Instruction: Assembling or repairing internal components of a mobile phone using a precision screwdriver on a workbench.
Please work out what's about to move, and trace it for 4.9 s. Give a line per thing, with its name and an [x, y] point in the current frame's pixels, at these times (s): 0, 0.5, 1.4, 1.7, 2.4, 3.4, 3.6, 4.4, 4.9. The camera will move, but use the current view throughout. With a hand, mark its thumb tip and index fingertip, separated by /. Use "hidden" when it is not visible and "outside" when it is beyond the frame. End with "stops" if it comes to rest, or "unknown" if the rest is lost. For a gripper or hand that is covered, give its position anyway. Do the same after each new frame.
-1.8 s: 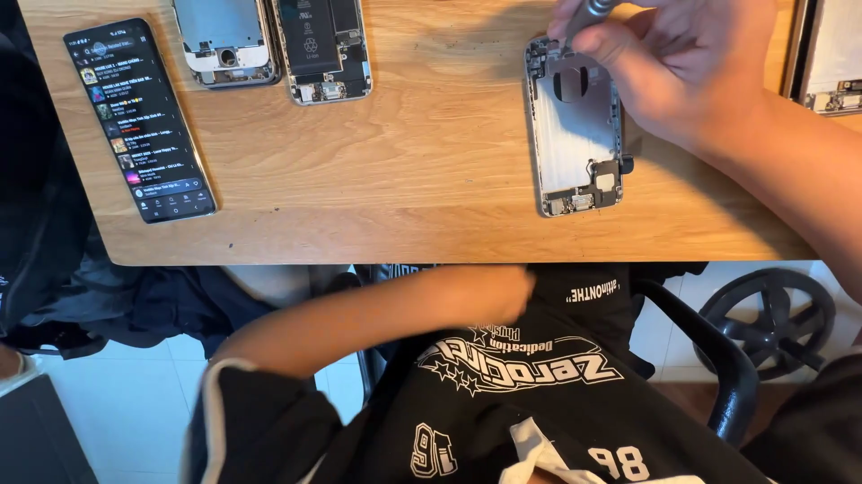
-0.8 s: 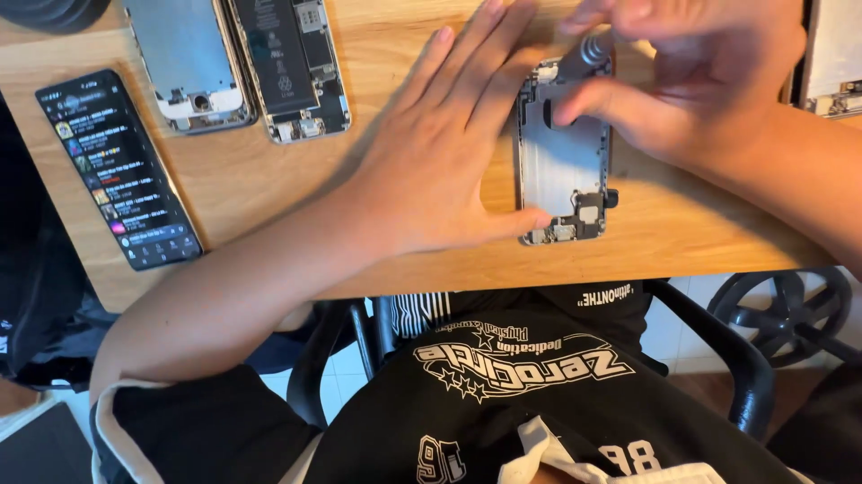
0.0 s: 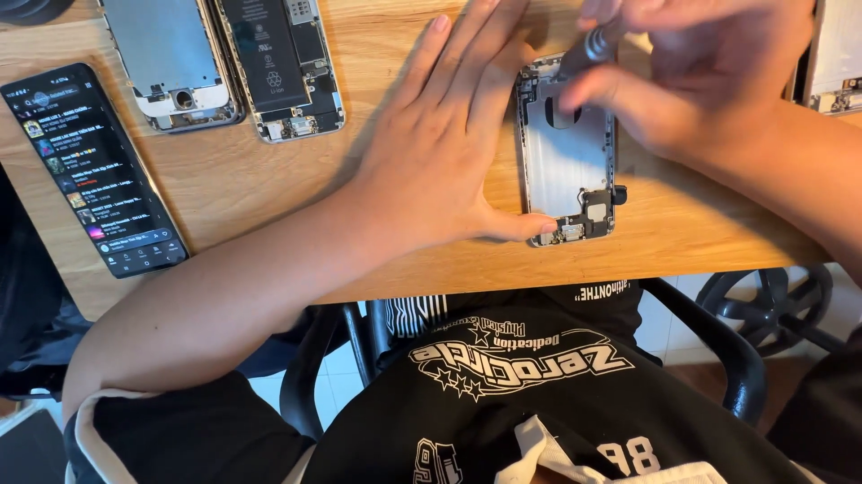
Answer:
gray precision screwdriver: [587, 52] [583, 49] [588, 57] [596, 56] [614, 54] [606, 49] [605, 53] [608, 62] [615, 65]
left hand: [561, 234]/[525, 45] [561, 227]/[526, 40] [557, 219]/[528, 47] [563, 213]/[524, 49] [563, 127]/[542, 105] [551, 131]/[552, 136] [555, 199]/[535, 71] [552, 221]/[532, 55] [551, 219]/[539, 56]
right hand: [567, 122]/[650, 22] [618, 44]/[615, 18] [612, 61]/[636, 30] unknown

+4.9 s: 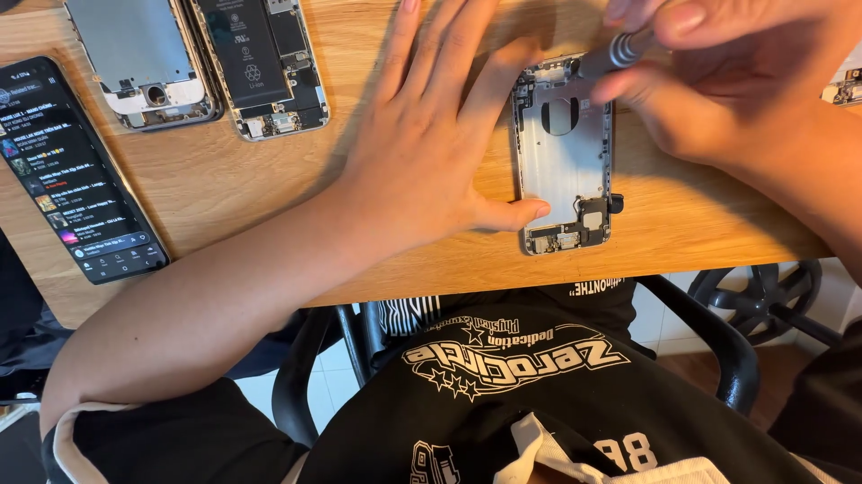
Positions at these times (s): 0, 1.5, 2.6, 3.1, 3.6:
gray precision screwdriver: [612, 55] [607, 25] hidden [580, 31] [578, 49]
left hand: [545, 216]/[532, 46] [546, 214]/[528, 40] [541, 138]/[538, 115] [541, 228]/[506, 52] [543, 232]/[511, 47]
right hand: [603, 96]/[675, 23] [597, 71]/[612, 23] unknown

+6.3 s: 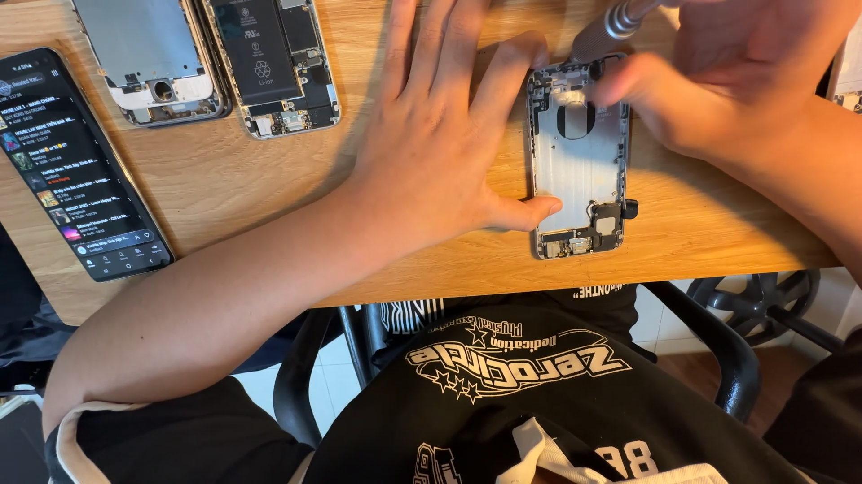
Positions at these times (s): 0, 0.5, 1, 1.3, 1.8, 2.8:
gray precision screwdriver: hidden hidden [603, 21] [629, 40] [675, 19] [673, 26]
left hand: [558, 212]/[531, 42] [557, 211]/[531, 41] [556, 203]/[525, 37] [571, 111]/[544, 87] [553, 131]/[552, 133] [553, 240]/[571, 39]

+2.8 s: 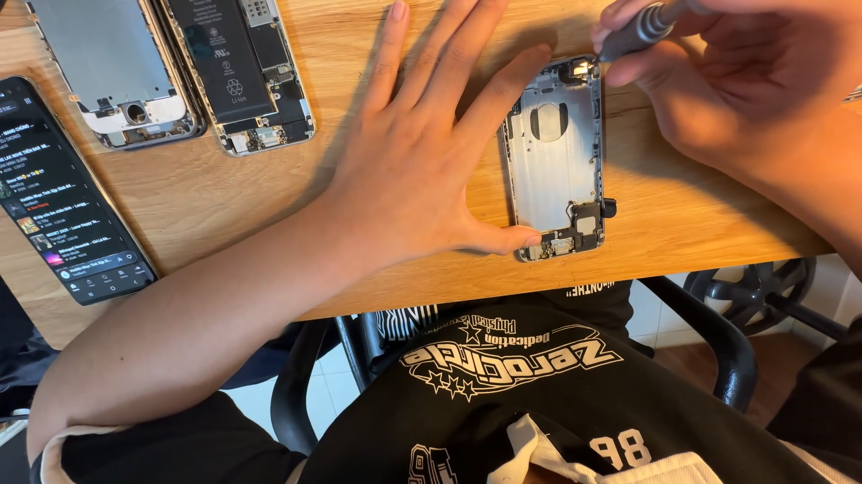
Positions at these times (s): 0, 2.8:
right hand: [601, 57]/[615, 51] [684, 6]/outside

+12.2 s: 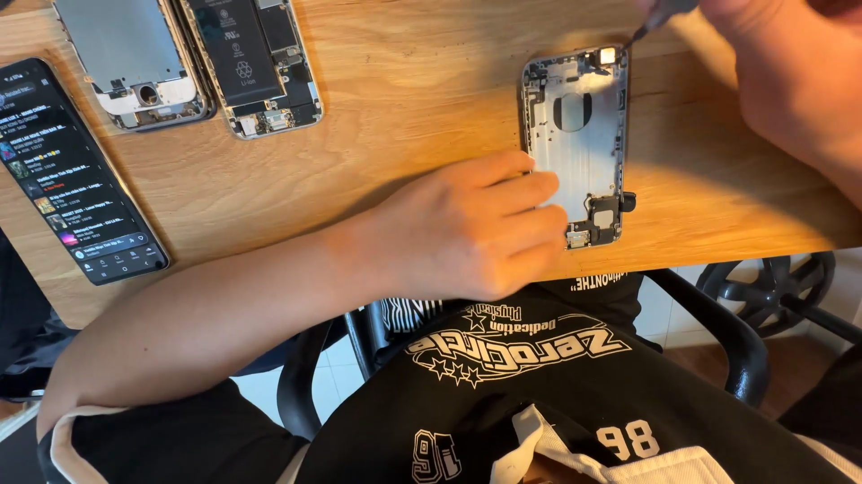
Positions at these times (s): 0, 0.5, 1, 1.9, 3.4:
gray precision screwdriver: hidden [676, 109] [649, 128] [670, 146] [673, 149]
silver phone back housing without battery: [575, 148] [570, 116] [560, 108] stops
left hand: [561, 213]/[527, 244] [555, 179]/[507, 215] [551, 182]/[497, 197] [530, 153]/[507, 192] [541, 154]/[510, 188]

